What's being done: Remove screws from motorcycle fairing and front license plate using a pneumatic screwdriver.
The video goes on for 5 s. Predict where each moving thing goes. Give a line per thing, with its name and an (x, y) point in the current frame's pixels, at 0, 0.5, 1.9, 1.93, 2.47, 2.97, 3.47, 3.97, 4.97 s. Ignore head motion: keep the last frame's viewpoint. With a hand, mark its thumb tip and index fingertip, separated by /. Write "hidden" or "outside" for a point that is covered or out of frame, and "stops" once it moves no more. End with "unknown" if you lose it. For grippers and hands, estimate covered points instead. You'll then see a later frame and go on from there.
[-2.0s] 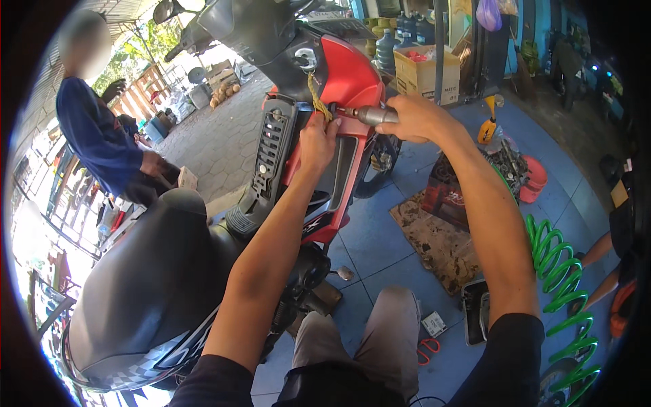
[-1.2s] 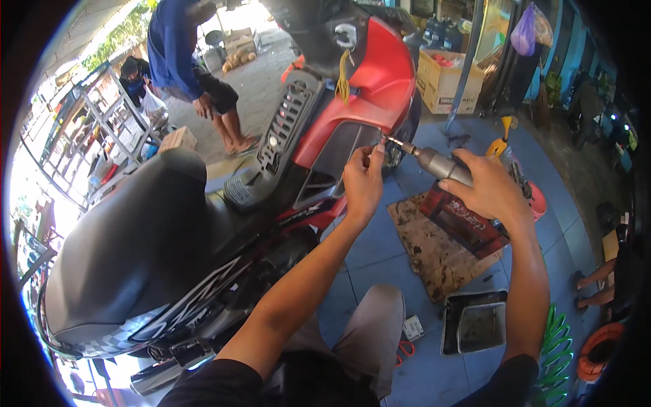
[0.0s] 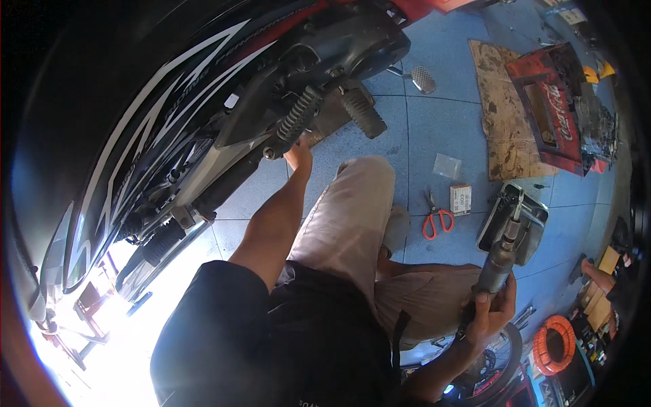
pneumatic screwdriver: (496, 267) (482, 258) (450, 322) (448, 333) outside hidden hidden hidden hidden
left hand: (301, 134)/(293, 133) (288, 135)/(285, 131) (242, 316)/(247, 312) (232, 329)/(239, 325) (200, 368)/(205, 358) (99, 316)/(106, 311) (112, 311)/(110, 305) (71, 228)/(72, 231) unknown
right hand: (482, 291)/(499, 266) (471, 291)/(493, 263) (438, 331)/(451, 321) (438, 350)/(450, 339) outside unknown

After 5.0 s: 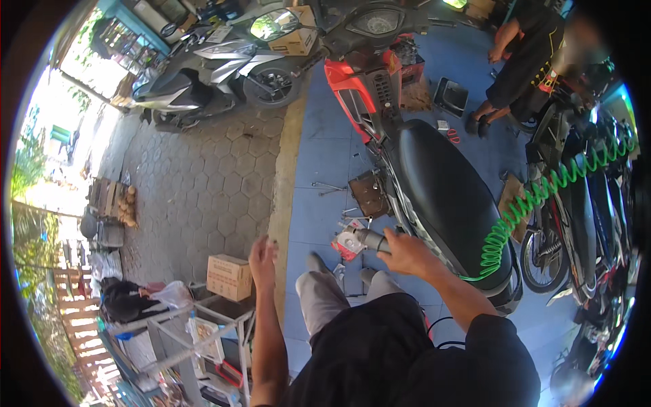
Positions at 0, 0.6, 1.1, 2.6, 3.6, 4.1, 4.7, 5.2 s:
pneumatic screwdriver: (372, 239) (362, 152) (365, 94) (359, 82) (359, 82) (358, 83) (349, 110) (331, 100)
left hand: (269, 242)/(268, 236) (310, 78)/(311, 58) (284, 27)/(289, 15) (345, 59)/(348, 61) (343, 60)/(348, 61) (343, 60)/(348, 62) (335, 78)/(338, 80) (349, 87)/(351, 85)
right hand: (381, 256)/(389, 236) (357, 169)/(379, 160) (363, 103)/(377, 98) (356, 91)/(369, 81) (354, 90)/(364, 84) (355, 92)/(368, 84) (342, 111)/(355, 117) (324, 95)/(329, 107)

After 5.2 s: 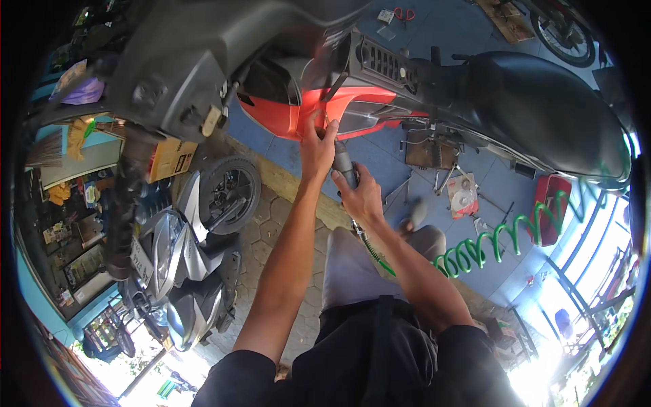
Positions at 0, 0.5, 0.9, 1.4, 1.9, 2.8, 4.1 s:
pneumatic screwdriver: (345, 166) (338, 155) (340, 161) (317, 157) (317, 158) (398, 158) (391, 144)
left hand: (334, 123)/(323, 115) (325, 115)/(314, 102) (326, 109)/(315, 102) (291, 139)/(286, 127) (307, 119)/(307, 105) (314, 100)/(316, 99) unknown
right hand: (334, 177)/(349, 173) (331, 156)/(332, 155) (334, 151)/(331, 159) (316, 149)/(310, 157) (316, 152)/(309, 161) (396, 160)/(393, 163) (389, 146)/(385, 149)

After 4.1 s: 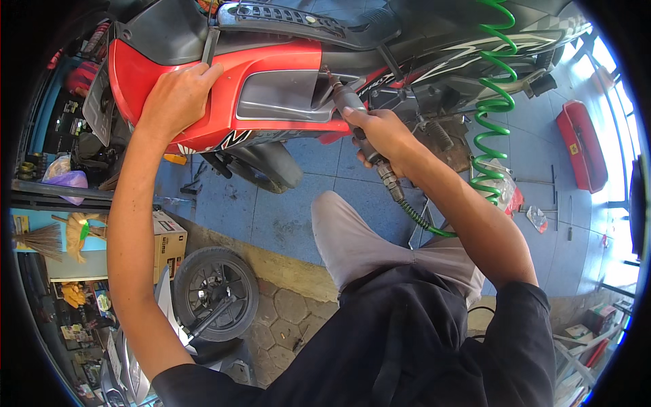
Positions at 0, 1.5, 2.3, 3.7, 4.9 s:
pneumatic screwdriver: (353, 114) (361, 167) (367, 178) (370, 179) (240, 154)
right hand: (348, 112)/(351, 130) (363, 173)/(368, 183) (371, 177)/(374, 186) (366, 185)/(370, 195) (227, 163)/(237, 179)

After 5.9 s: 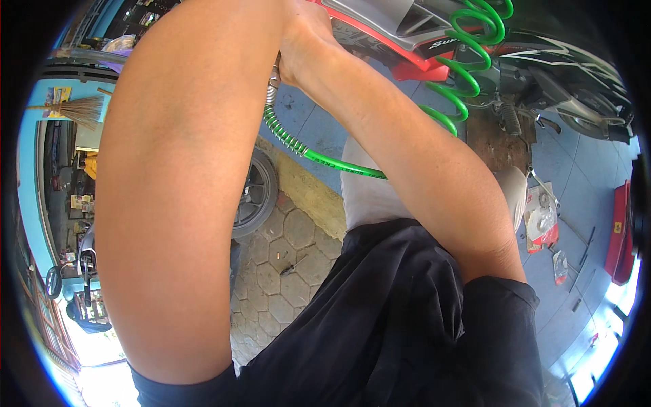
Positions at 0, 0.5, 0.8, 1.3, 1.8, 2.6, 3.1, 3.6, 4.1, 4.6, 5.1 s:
pneumatic screwdriver: (279, 51) (281, 0) outside (285, 5) (346, 56) (425, 129) (432, 150) (427, 211) (433, 246) (510, 333) (570, 277)
left hand: outside outside outside outside outside outside outside outside outside (219, 230)/(225, 228) (182, 191)/(195, 179)
right hand: outside/(257, 13) outside/(264, 17) outside/(264, 19) outside/(270, 26) (337, 50)/(341, 74) (422, 133)/(422, 146) (429, 157)/(433, 164) (430, 224)/(440, 201) (442, 273)/(458, 242) (511, 380)/(539, 303) unknown

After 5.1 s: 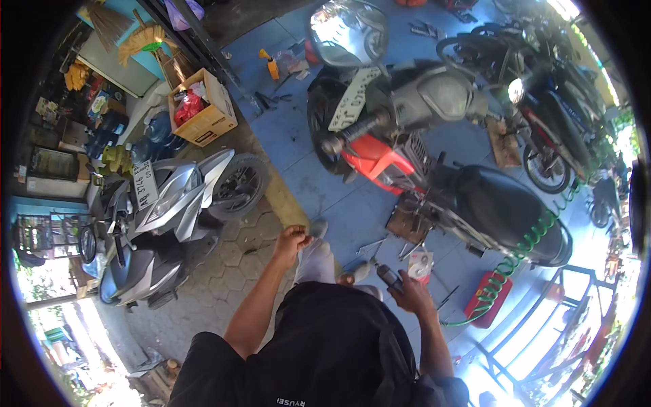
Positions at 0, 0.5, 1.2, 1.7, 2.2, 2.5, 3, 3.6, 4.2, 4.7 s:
pneumatic screwdriver: (390, 278) (361, 275) (385, 261) (322, 200) (322, 122) (326, 93) (298, 106) (310, 101) stops
small fairing screw: (308, 237) (294, 178) (319, 200) hidden hidden hidden hidden hidden hidden hidden
left hand: (303, 234)/(305, 229) (293, 180)/(298, 179) (316, 194)/(319, 201) (320, 117)/(319, 125) (349, 87)/(349, 90) (366, 80)/(374, 86) (340, 95)/(340, 99) (335, 125)/(337, 127) (340, 128)/(340, 129) (342, 129)/(343, 131)
right hand: (390, 292)/(402, 273) (362, 290)/(376, 271) (381, 273)/(394, 263) (312, 203)/(320, 213) (318, 123)/(308, 133) (323, 89)/(313, 97) (300, 102)/(290, 105) (310, 98)/(299, 101) (314, 100)/(303, 100) (316, 101)/(304, 99)

